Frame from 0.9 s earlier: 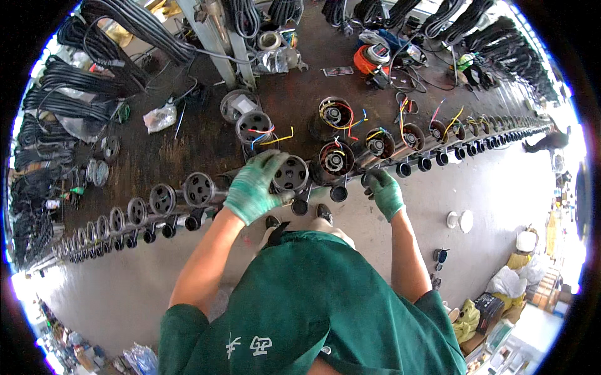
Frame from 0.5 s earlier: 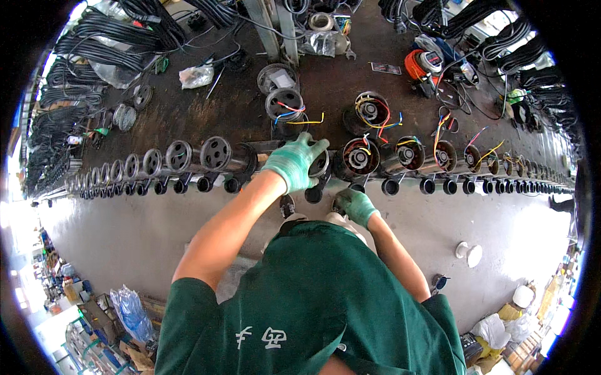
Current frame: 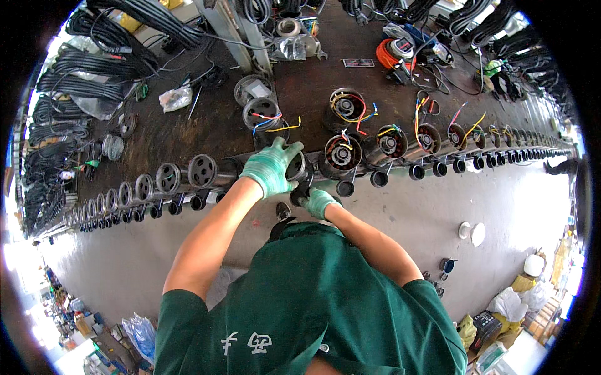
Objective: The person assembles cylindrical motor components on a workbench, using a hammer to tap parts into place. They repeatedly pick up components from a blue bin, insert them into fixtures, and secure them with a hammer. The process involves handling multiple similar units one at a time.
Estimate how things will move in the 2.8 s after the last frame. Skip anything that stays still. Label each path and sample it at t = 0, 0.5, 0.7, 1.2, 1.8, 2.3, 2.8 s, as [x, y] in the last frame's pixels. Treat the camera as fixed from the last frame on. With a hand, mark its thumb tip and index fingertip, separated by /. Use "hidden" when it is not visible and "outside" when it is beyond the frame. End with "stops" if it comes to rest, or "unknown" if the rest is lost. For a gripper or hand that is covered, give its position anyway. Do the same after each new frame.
cylindrical motor housing with perforated grey end cap: [292, 166] [291, 165] [289, 166] [285, 166] [284, 167] stops
left hand: [291, 185]/[298, 145] [296, 187]/[300, 143] [296, 184]/[296, 141] [266, 245]/[247, 230] [315, 186]/[303, 181] [310, 189]/[302, 184] [303, 195]/[301, 188]
right hand: [300, 204]/[301, 198] [371, 80]/[368, 70] [354, 109]/[350, 99] [367, 118]/[365, 109] [286, 183]/[274, 140] [274, 184]/[267, 145] [317, 172]/[315, 151]

